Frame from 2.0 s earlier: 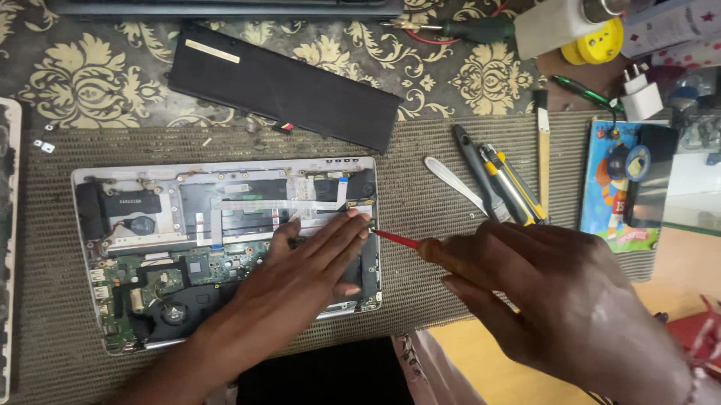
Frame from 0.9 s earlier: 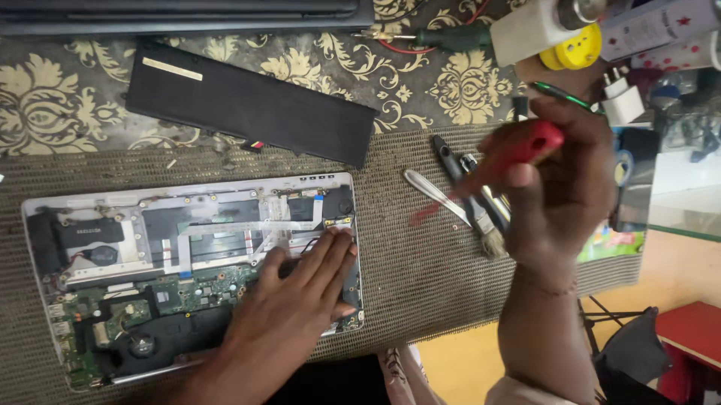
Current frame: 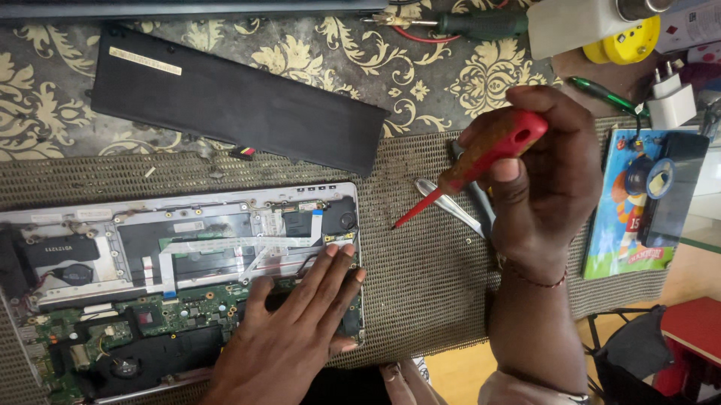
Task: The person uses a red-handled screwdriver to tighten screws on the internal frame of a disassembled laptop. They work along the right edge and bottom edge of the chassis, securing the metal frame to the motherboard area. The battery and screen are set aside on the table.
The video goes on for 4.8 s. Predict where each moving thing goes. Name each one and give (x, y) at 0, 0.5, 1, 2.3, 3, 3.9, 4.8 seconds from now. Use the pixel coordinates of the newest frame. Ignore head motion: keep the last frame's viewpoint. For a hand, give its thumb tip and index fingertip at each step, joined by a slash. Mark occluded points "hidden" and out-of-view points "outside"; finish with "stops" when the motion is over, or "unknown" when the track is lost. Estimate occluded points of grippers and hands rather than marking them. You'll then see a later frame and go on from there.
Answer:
red-handled screwdriver: (473, 164) (539, 259) (534, 288) (527, 295) (497, 292) (438, 285) (451, 274)
left hand: (359, 342)/(357, 267) (371, 311)/(344, 294) (358, 291)/(359, 284) (353, 291)/(359, 283) (347, 327)/(327, 275) (340, 322)/(325, 261) (355, 314)/(323, 262)
right hand: (507, 161)/(520, 103) (608, 277)/(610, 239) (629, 335)/(663, 278) (530, 334)/(622, 241) (490, 298)/(643, 273) (428, 285)/(531, 265) (437, 282)/(464, 253)

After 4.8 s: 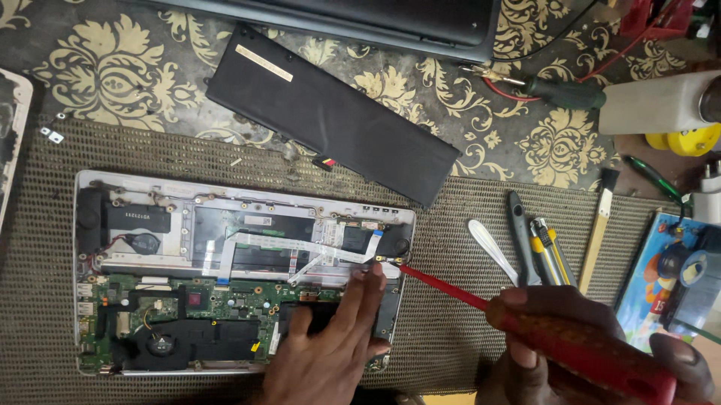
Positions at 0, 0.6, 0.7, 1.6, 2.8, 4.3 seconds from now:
red-handled screwdriver: (541, 328) (503, 316) (502, 318) (491, 327) (415, 346) (395, 386)
left hand: (394, 339)/(375, 281) (389, 335)/(376, 279) (389, 335)/(377, 279) (388, 334)/(375, 279) (378, 342)/(365, 282) (378, 348)/(374, 290)
right hand: (525, 333)/(556, 311) (497, 328)/(606, 321) (494, 328)/(604, 323) (475, 346)/(488, 302) (447, 391)/(400, 335) outside/(410, 401)

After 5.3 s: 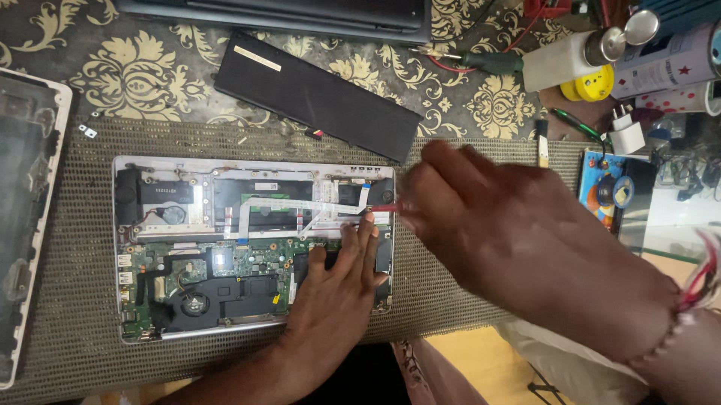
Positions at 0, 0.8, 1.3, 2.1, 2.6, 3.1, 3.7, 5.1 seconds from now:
red-handled screwdriver: (397, 209) (393, 210) (415, 206) (410, 206) (428, 218) (534, 246) (509, 280) (519, 279)
left hand: (381, 277)/(373, 229) (381, 280)/(373, 228) (382, 277)/(374, 226) (381, 275)/(373, 225) (382, 276)/(374, 226) (365, 299)/(375, 238) (378, 312)/(386, 256) (391, 310)/(384, 291)
right hand: (429, 217)/(404, 205) (433, 239)/(420, 223) (440, 234)/(426, 212) (441, 220)/(424, 213) (434, 245)/(458, 225) (570, 284)/(556, 238) (540, 307)/(531, 299) (569, 283)/(583, 269)

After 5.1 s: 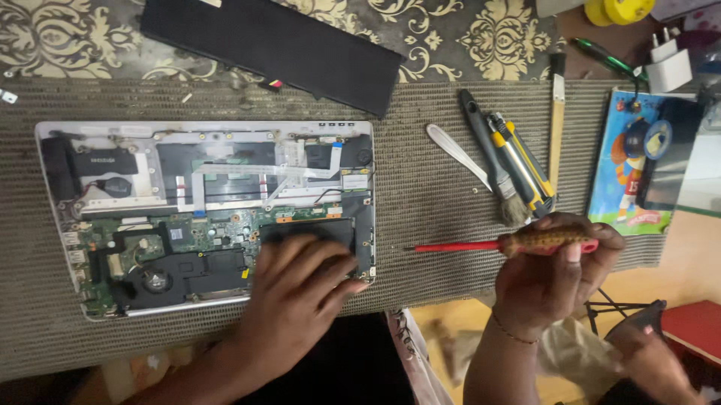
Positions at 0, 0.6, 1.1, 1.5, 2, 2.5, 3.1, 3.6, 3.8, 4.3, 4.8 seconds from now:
red-handled screwdriver: (513, 244) (485, 242) (480, 249) (469, 241) (466, 242) (464, 241) (465, 241) (463, 239) (464, 240) (476, 260) (458, 264)
left hand: (361, 284)/(352, 263) (335, 304)/(359, 262) (347, 308)/(359, 260) (353, 302)/(359, 250) (351, 300)/(358, 250) (354, 300)/(358, 250) (362, 301)/(358, 245) (359, 300)/(363, 249) stops
right hand: (572, 248)/(591, 231) (538, 244)/(558, 231) (535, 255)/(554, 244) (523, 252)/(541, 239) (519, 251)/(537, 236) (516, 252)/(534, 233) (522, 254)/(535, 236) (518, 252)/(532, 233) (519, 252)/(533, 232) (540, 280)/(561, 272) (515, 292)/(541, 284)

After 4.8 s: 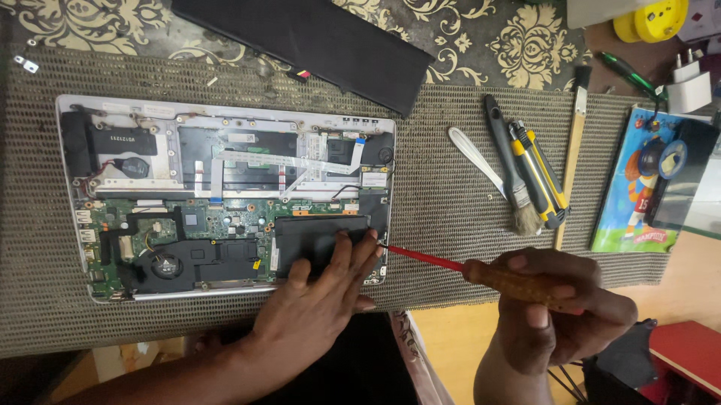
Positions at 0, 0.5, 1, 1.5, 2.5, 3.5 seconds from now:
red-handled screwdriver: (482, 273) (480, 272) (532, 270) (491, 265) (490, 239) (476, 165)
left hand: (368, 299)/(377, 246) (361, 295)/(377, 245) (386, 279)/(376, 238) (351, 297)/(356, 275) (350, 322)/(367, 289) (250, 186)/(259, 162)
right hand: (541, 305)/(567, 299) (542, 306)/(566, 301) (618, 296)/(625, 269) (564, 284)/(590, 265) (544, 247)/(556, 230) (564, 149)/(565, 133)

